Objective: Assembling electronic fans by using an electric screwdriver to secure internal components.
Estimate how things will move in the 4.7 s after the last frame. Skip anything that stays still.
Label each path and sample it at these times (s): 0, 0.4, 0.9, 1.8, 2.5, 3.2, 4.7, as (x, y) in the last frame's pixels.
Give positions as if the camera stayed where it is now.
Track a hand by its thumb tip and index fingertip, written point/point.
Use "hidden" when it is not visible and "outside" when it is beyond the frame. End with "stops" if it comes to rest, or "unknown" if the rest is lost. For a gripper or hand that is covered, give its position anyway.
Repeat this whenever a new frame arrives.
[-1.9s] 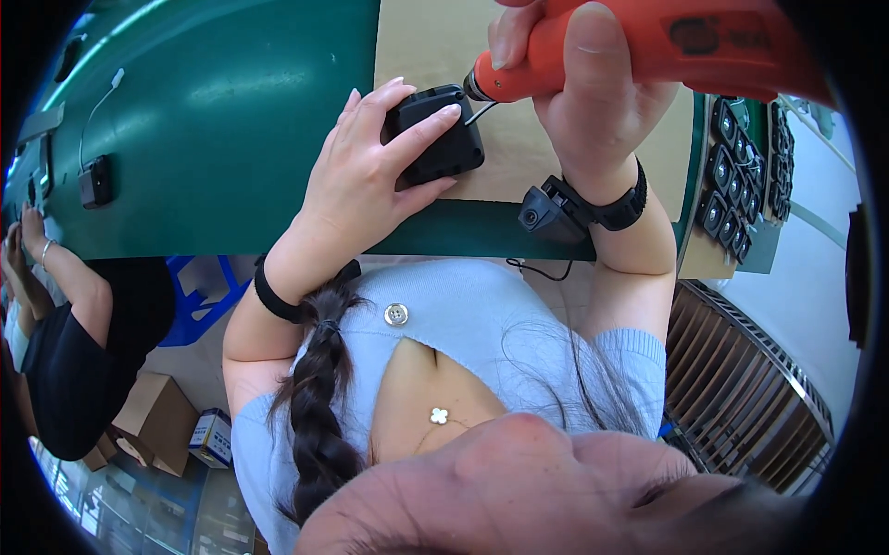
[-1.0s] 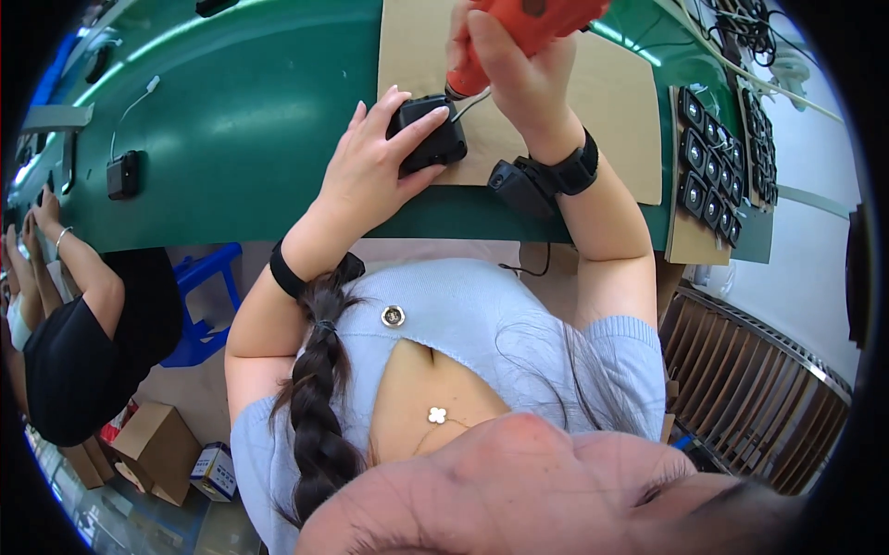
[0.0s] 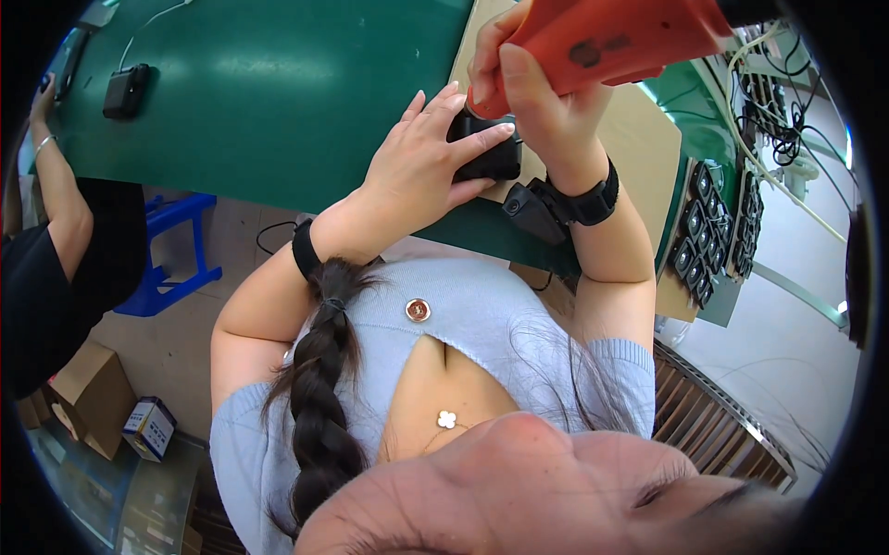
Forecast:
red electric screwdriver: (590, 42) (567, 38) (704, 168) (679, 180) (669, 161) (658, 162) (655, 142)
right hand: (506, 73)/outside (475, 58)/outside (715, 169)/(696, 103) (667, 176)/(663, 123) (615, 145)/(623, 108) (630, 170)/(617, 95) (604, 141)/(617, 87)

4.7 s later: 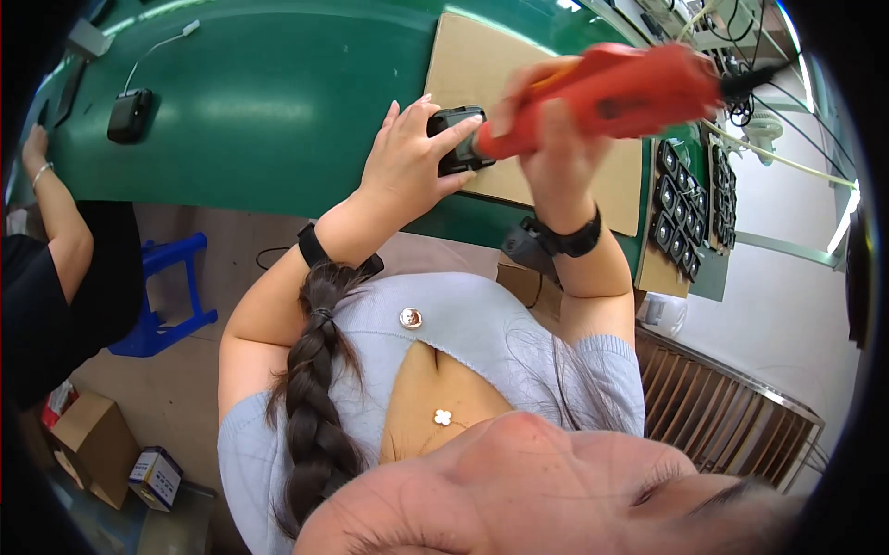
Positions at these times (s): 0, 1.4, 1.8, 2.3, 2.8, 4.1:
red electric screwdriver: (597, 101) (588, 136) (588, 136) (588, 136) (588, 136) (610, 102)
black fan unit with lead: (460, 140) (598, 180) (701, 275) (681, 280) (682, 271) hidden
black fan unit with lead: (129, 115) (129, 115) (129, 115) (129, 115) (129, 115) (162, 106)
left hand: (462, 173)/(464, 119) (573, 227)/(571, 139) (559, 235)/(590, 213) (523, 212)/(544, 196) (524, 210)/(545, 195) (182, 112)/(141, 96)
right hand: (554, 108)/(558, 65) (604, 249)/(613, 155) (698, 287)/(702, 274) (679, 270)/(688, 282) (680, 268)/(689, 271) (596, 99)/(594, 90)

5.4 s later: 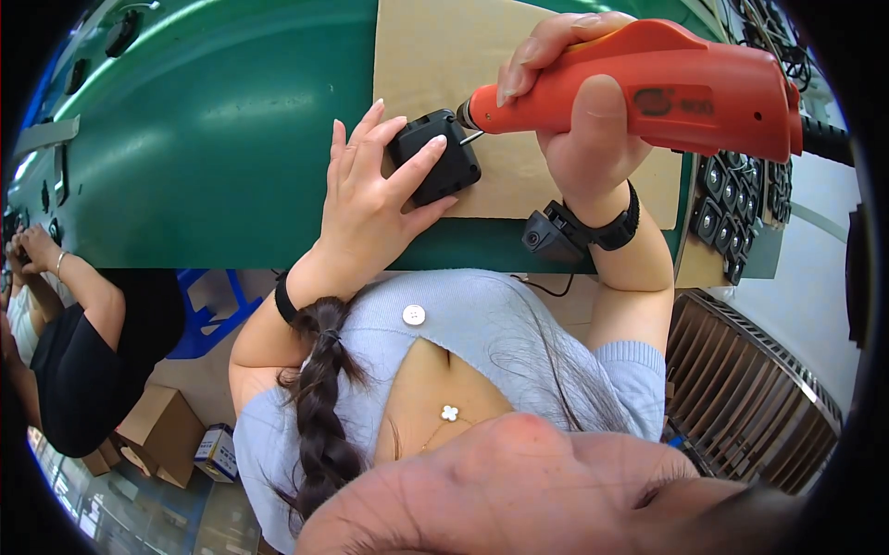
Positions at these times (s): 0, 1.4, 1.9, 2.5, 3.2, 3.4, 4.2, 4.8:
red electric screwdriver: (625, 94) (456, 66) (408, 57) (650, 154) (619, 179) (612, 158) (601, 192) (558, 192)
black fan unit with lead: (436, 157) (412, 165) (435, 161) (443, 149) (440, 152) (442, 151) (451, 145) (450, 144)
left hand: (439, 198)/(444, 141) (450, 195)/(450, 140) (467, 183)/(467, 130) (456, 177)/(457, 125) (454, 183)/(456, 131) (458, 184)/(460, 132) (468, 177)/(468, 125) (468, 175)/(471, 124)
right hand: (596, 83)/(594, 18) (426, 60)/(412, 18) (363, 96)/(354, 65) (636, 131)/(632, 86) (583, 163)/(593, 116) (554, 159)/(563, 104) (586, 202)/(587, 108) (503, 205)/(506, 119)

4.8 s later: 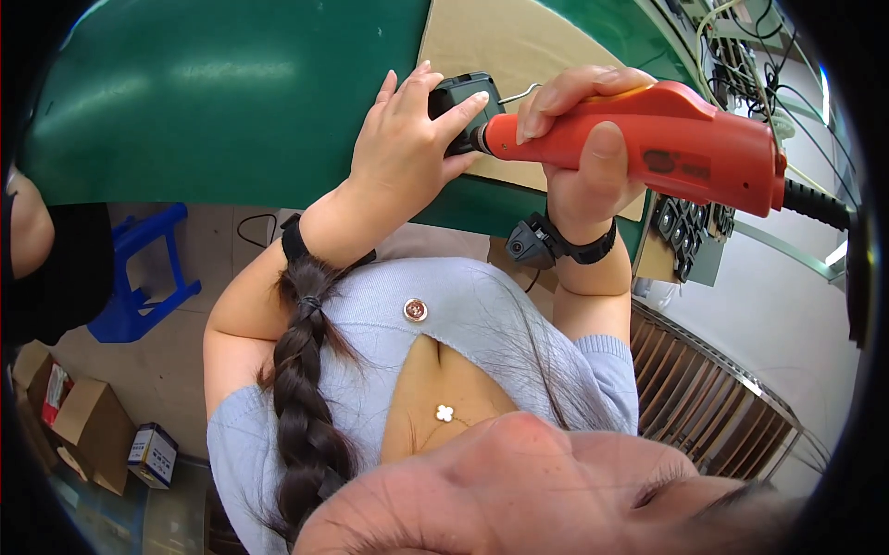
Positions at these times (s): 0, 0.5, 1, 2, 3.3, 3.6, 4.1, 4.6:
red electric screwdriver: (632, 142) (589, 111) (706, 133) (549, 77) stops
black fan unit with lead: (465, 111) (478, 107) (482, 113) (589, 131) (662, 264) stops
left hand: (465, 149)/(484, 97) (474, 146)/(488, 98) (482, 159)/(480, 77) (586, 195)/(594, 97) unknown
right hand: (598, 139)/(598, 77) (513, 117)/(523, 62) (724, 112)/(710, 93) (605, 208)/(634, 120) (669, 240)/(675, 240) (677, 232)/(692, 230) (662, 241)/(671, 224) (684, 218)/(699, 208)

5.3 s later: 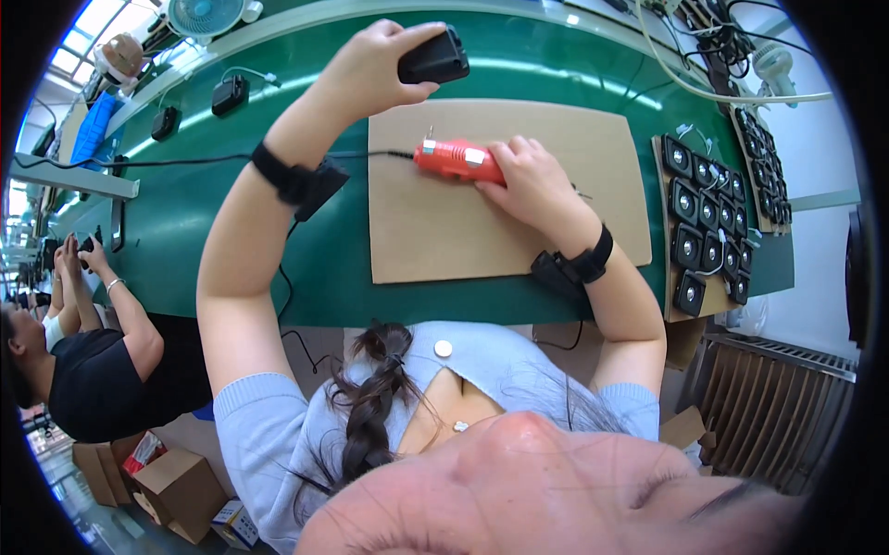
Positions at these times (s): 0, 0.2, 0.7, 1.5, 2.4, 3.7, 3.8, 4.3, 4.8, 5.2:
red electric screwdriver: (483, 165) (512, 110) (484, 104) (503, 99) (504, 108) (468, 113) (472, 112) (569, 199) (556, 196) (530, 187)
black fan unit with lead: (432, 57) (424, 155) (429, 216) (430, 219) (434, 214) (440, 217) (443, 216) (447, 211) (447, 213) (441, 209)
left hand: (427, 90)/(443, 34) (411, 183)/(430, 120) (409, 247)/(428, 203) (406, 252)/(427, 207) (418, 246)/(432, 202) (432, 249)/(442, 207) (433, 248)/(443, 205) (433, 241)/(444, 200) stops
right hand: (488, 180)/(493, 149) (508, 133)/(520, 111) (531, 91)/(490, 29) (468, 118)/(474, 80) (428, 149)/(444, 103) (392, 161)/(396, 132) (411, 146)/(414, 114) (520, 192)/(537, 157) (502, 196)/(508, 162) (469, 194)/(473, 165)

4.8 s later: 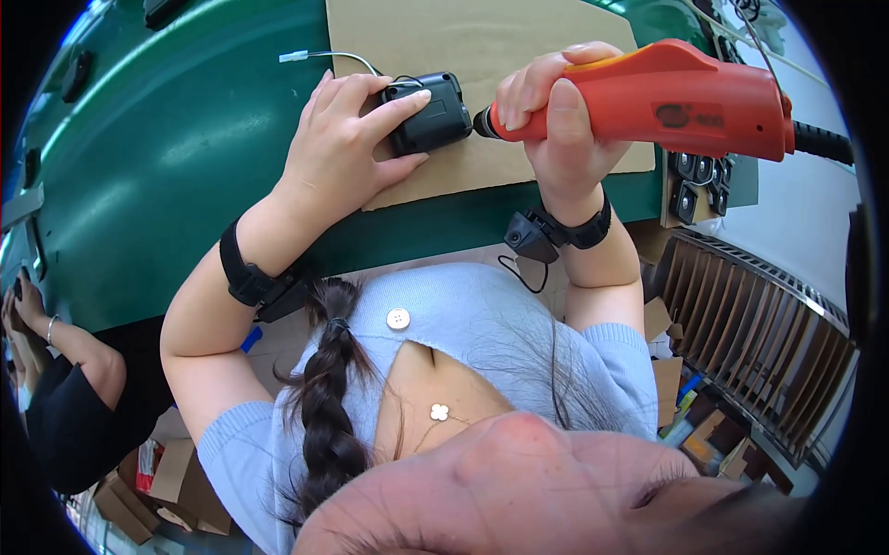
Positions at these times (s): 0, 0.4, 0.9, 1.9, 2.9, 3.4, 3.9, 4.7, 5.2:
red electric screwdriver: (642, 105) (613, 88) (610, 114) (536, 9) (523, 37) (581, 72) (581, 72) (532, 35) (500, 16)
black fan unit with lead: (428, 114) (421, 108) (429, 106) (431, 87) (457, 54) (692, 197) (702, 201) (708, 198) (714, 196)
left hand: (410, 151)/(423, 97) (410, 145)/(421, 93) (421, 140)/(430, 89) (435, 124)/(444, 79) (482, 105)/(445, 13) unknown
right hand: (557, 93)/(570, 48) (508, 87)/(518, 45) (502, 107)/(533, 54) (454, 48)/(463, 4) (526, 22)/outside (675, 191)/(704, 148) (697, 213)/(717, 189) (712, 206)/(734, 185) (508, 48)/(505, 2)

